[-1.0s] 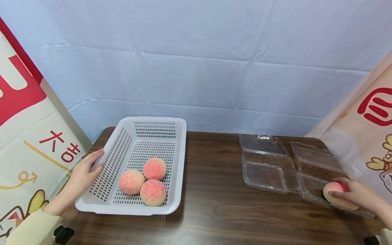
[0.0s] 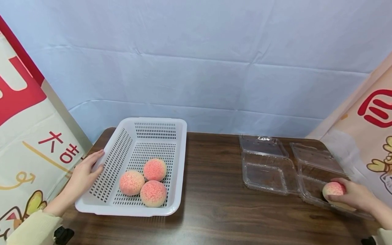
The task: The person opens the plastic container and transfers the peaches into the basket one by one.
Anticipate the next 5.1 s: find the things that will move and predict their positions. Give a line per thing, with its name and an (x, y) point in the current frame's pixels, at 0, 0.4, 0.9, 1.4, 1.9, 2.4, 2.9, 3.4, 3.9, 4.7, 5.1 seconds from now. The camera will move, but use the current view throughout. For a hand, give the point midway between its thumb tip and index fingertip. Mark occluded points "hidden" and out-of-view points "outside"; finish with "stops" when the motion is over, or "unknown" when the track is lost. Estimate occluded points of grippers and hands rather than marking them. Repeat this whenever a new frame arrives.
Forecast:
pink and yellow peach: (337, 195) (338, 189) (333, 183) (326, 179) (321, 177) (317, 175) (312, 173) (306, 169) (302, 168) (295, 165) (292, 164)
right hand: (335, 188) (335, 181) (331, 176) (323, 173) (317, 173) (314, 172) (308, 170) (303, 168) (299, 166) (293, 164) (289, 163)

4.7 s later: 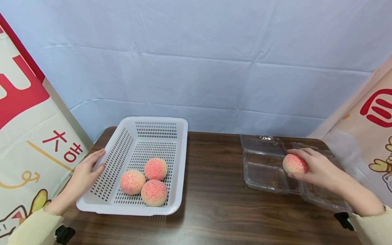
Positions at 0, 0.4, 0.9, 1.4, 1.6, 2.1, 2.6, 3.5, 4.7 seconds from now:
pink and yellow peach: (296, 165) (293, 164) (286, 163) (281, 163) (279, 163) (273, 162) (268, 161) (257, 158) (240, 153)
right hand: (293, 164) (290, 163) (283, 162) (279, 162) (276, 162) (270, 161) (265, 160) (254, 158) (238, 154)

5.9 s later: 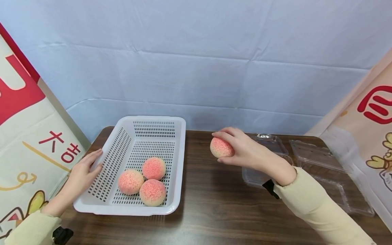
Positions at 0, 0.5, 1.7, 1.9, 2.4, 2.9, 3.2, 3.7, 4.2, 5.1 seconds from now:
pink and yellow peach: (222, 148) (217, 146) (199, 145) (196, 146) (190, 147) (184, 147) (181, 148) (177, 148) (173, 150) (167, 157)
right hand: (221, 148) (215, 146) (197, 147) unknown

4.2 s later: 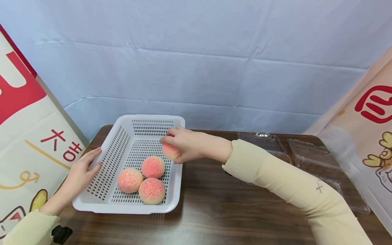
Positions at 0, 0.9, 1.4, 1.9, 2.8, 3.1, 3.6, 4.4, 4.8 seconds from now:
pink and yellow peach: (173, 149) (166, 156) (164, 159) (161, 163) (160, 166) stops
right hand: (172, 152) (167, 159) (164, 163) (162, 168) (161, 171) (161, 172) (160, 176) (163, 169) (163, 170)

